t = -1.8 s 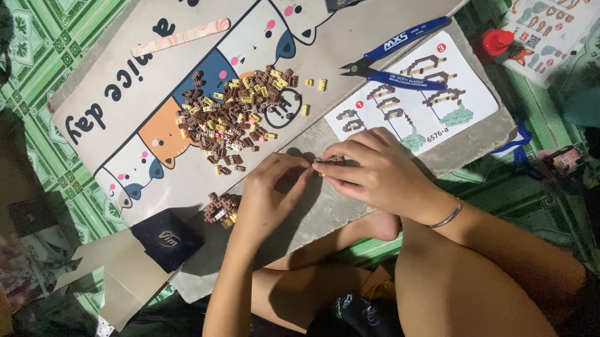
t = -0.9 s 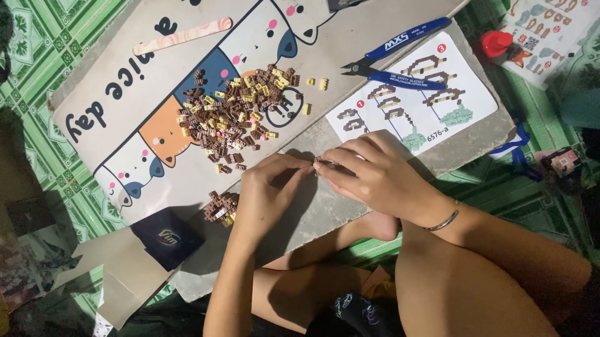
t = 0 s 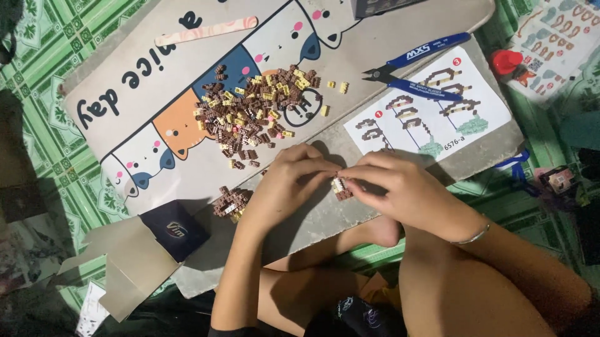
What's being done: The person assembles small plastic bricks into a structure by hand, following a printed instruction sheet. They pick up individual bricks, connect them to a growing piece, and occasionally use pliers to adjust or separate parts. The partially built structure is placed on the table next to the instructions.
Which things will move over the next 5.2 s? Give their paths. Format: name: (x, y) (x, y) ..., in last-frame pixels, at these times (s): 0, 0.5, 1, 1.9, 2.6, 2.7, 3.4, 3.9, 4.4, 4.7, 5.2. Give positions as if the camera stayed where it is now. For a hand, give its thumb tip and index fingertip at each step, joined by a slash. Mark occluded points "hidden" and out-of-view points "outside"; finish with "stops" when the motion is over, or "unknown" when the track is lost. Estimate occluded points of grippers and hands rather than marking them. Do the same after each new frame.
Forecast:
left hand: (329, 176)/(335, 173) (328, 187)/(332, 169) stops
right hand: (353, 185)/(346, 180) (351, 180)/(347, 171) (351, 175)/(343, 166) (350, 176)/(343, 168) (351, 175)/(345, 171) (349, 176)/(343, 172) stops

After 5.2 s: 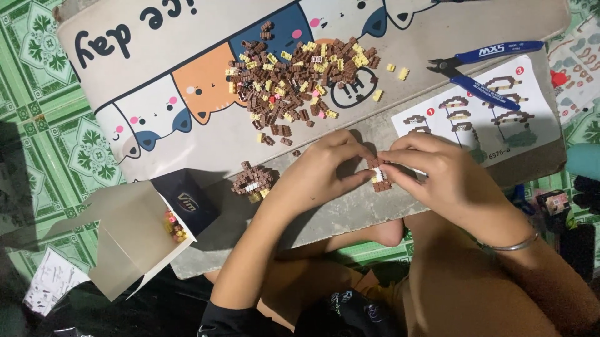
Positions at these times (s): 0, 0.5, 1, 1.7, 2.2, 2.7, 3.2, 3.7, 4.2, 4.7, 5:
left hand: (365, 178)/(370, 161) (365, 178)/(370, 161) (366, 179)/(369, 162) (363, 178)/(368, 163) (361, 179)/(364, 165) (361, 179)/(364, 164) (360, 179)/(363, 164) (360, 178)/(366, 164) (363, 172)/(368, 151) (364, 188)/(370, 166) (374, 187)/(381, 146)
right hand: (389, 173)/(381, 158) (393, 173)/(385, 157) (391, 175)/(384, 164) (390, 175)/(390, 162) (385, 179)/(392, 173) (386, 179)/(390, 172) (388, 181)/(392, 178) (386, 163)/(387, 165) (394, 171)/(390, 153) (390, 187)/(390, 159) (384, 179)/(382, 161)

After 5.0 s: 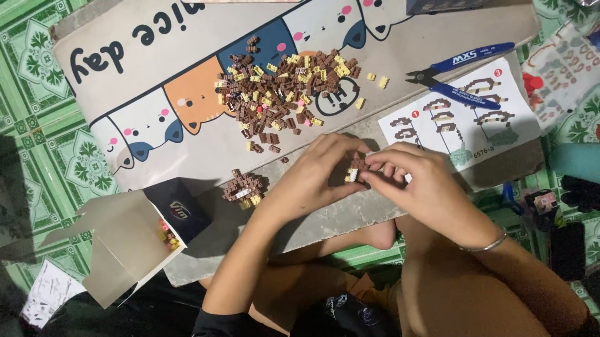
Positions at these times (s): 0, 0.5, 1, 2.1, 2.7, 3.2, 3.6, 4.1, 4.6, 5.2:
small brown, white and yellow brick assembly: (356, 171) (361, 162) (362, 165) (368, 159) (370, 157) (369, 227) (411, 264) (401, 255) (422, 264) (407, 265)
blue-handled pliers: (442, 77) (442, 77) (442, 77) (442, 77) (442, 77) (442, 77) (479, 119) (415, 243) (407, 247) (403, 247)
left hand: (361, 189)/(365, 149) (363, 170)/(364, 159) (364, 173)/(366, 159) (366, 170)/(368, 154) (367, 171)/(372, 151) (362, 240)/(387, 213) (406, 285)/(416, 259) (392, 268)/(410, 232) (402, 276)/(430, 249) (395, 274)/(407, 251)
right hand: (371, 181)/(368, 164) (376, 175)/(375, 162) (378, 178)/(378, 168) (381, 172)/(375, 160) (387, 170)/(383, 157) (464, 110)/(482, 40) (486, 179)/(551, 83) (464, 264)/(452, 228) (448, 264)/(447, 233) (449, 267)/(447, 234)

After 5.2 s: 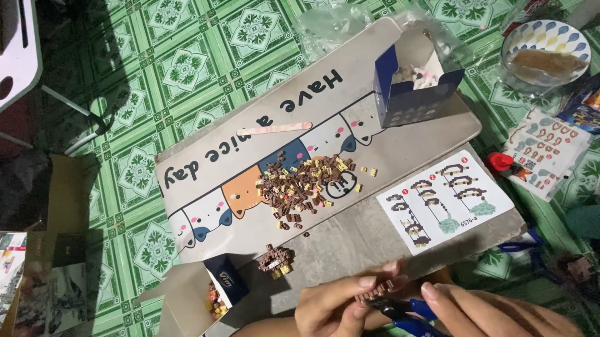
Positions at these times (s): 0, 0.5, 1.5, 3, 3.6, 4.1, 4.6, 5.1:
blue-handled pliers: (405, 313) (402, 319) (401, 320) (409, 313) (430, 320) (399, 320) stops
left hand: (369, 302)/(372, 280) (363, 310)/(361, 290) (354, 312)/(352, 297) (369, 305)/(369, 281) (373, 309)/(375, 285) (365, 308)/(347, 302) (361, 313)/(340, 303) (358, 312)/(341, 303)
right hand: (448, 329)/(435, 293) (445, 334)/(429, 301) outside/(426, 302) (443, 335)/(442, 295) (458, 336)/(454, 302) outside/(433, 309) outside/(431, 301) outside/(427, 302)

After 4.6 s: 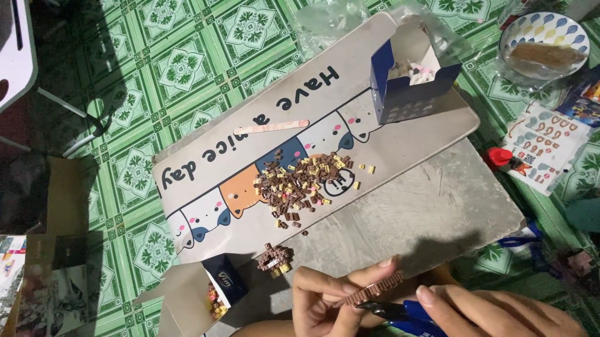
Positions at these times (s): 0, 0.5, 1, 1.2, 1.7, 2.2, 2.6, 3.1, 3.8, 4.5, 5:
small brown, white and yellow brick assembly: (374, 289) (376, 290) (376, 288) (376, 284) (345, 219) (338, 238) (338, 238) (338, 238) (338, 238) hidden hidden
blue-handled pliers: (398, 315) (397, 313) (397, 311) (399, 308) (414, 160) (405, 153) (400, 151) stops
white instruction sheet marked 6576-a: outside outside outside outside outside outside outside outside (390, 212) (400, 210) (392, 209)
left hand: (357, 302)/(337, 293) (354, 301)/(338, 294) (356, 298)/(336, 294) (356, 293)/(338, 292) (341, 225)/(341, 200) (331, 294)/(315, 281) outside outside (413, 241)/(385, 204) (358, 185)/(361, 176) (357, 177)/(359, 173)
right hand: (450, 332)/(430, 293) outside/(427, 294) (455, 335)/(427, 295) (438, 323)/(425, 284) (417, 188)/(425, 143) (417, 168)/(409, 146) (418, 168)/(414, 145) (428, 157)/(424, 142) (404, 207)/(388, 186) (382, 233)/(382, 214) (373, 239)/(381, 225)

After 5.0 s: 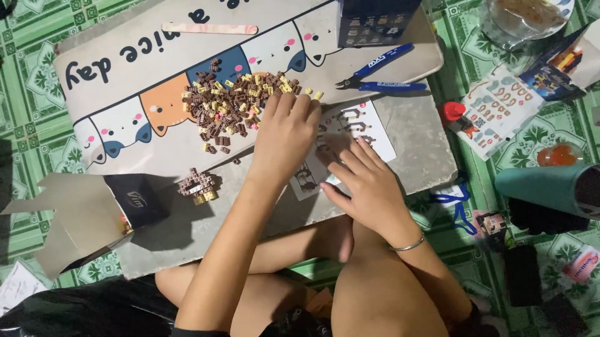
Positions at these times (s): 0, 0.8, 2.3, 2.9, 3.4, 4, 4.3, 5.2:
small brown, white and yellow brick assembly: hidden (272, 180) (271, 203) (316, 194) (314, 193) (312, 202) (316, 205) (234, 213)
brown brick figure with yellow feet: (199, 185) (199, 185) (227, 188) (253, 192) stops
left hand: (310, 108)/(314, 104) (268, 204)/(260, 165) (233, 208)/(215, 186) (305, 215)/(312, 195) (308, 211)/(312, 193) (294, 213)/(290, 199) (299, 216)/(300, 207) (216, 228)/(217, 219)
right hand: (319, 181)/(330, 167) (308, 181)/(303, 151) (277, 209)/(273, 192) (318, 203)/(312, 184) (320, 201)/(317, 184) (323, 206)/(322, 192) (326, 210)/(326, 195) (357, 187)/(352, 175)

